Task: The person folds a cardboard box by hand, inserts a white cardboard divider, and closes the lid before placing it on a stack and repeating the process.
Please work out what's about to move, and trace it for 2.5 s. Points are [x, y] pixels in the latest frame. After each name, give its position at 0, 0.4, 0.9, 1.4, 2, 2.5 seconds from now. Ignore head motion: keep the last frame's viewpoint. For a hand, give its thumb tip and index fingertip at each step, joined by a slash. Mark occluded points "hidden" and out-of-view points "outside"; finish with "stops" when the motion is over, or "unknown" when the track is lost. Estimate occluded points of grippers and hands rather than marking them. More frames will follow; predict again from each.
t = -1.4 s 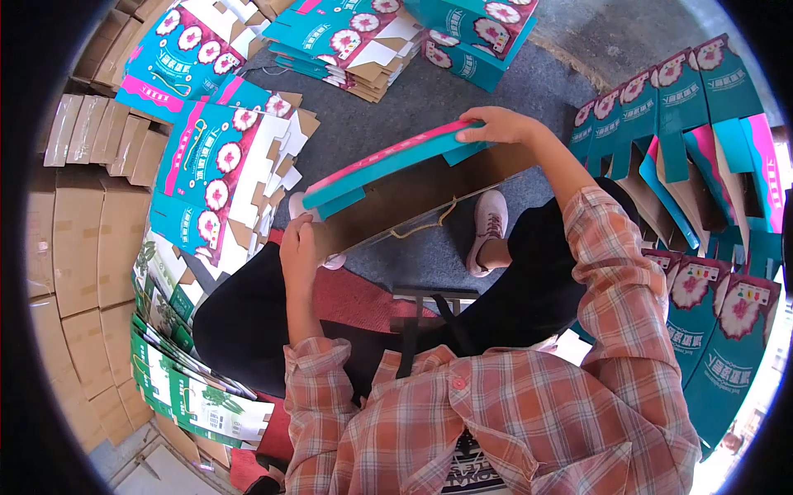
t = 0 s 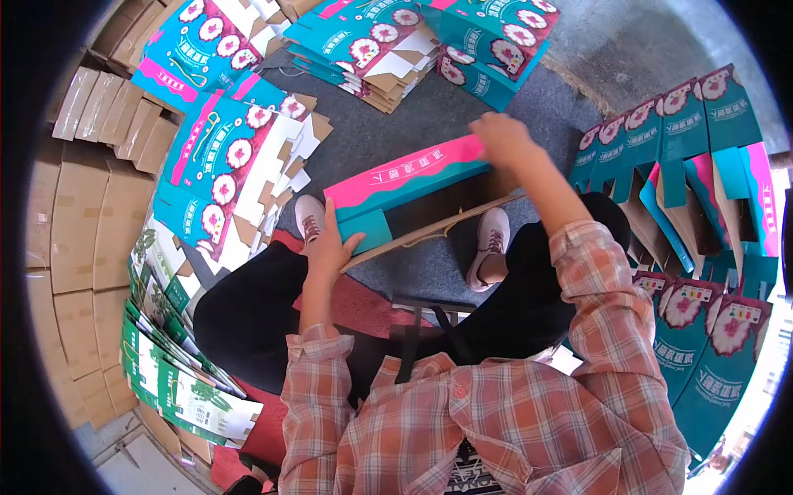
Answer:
left hand: [361, 233]/[327, 197] [362, 234]/[328, 197] [359, 232]/[325, 195] [351, 219]/[326, 195] [359, 222]/[347, 211] [359, 217]/[336, 213]
right hand: [482, 148]/[480, 129] [477, 182]/[479, 181] [519, 208]/[507, 180] [502, 195]/[501, 168] [498, 175]/[495, 159] [506, 128]/[496, 150]

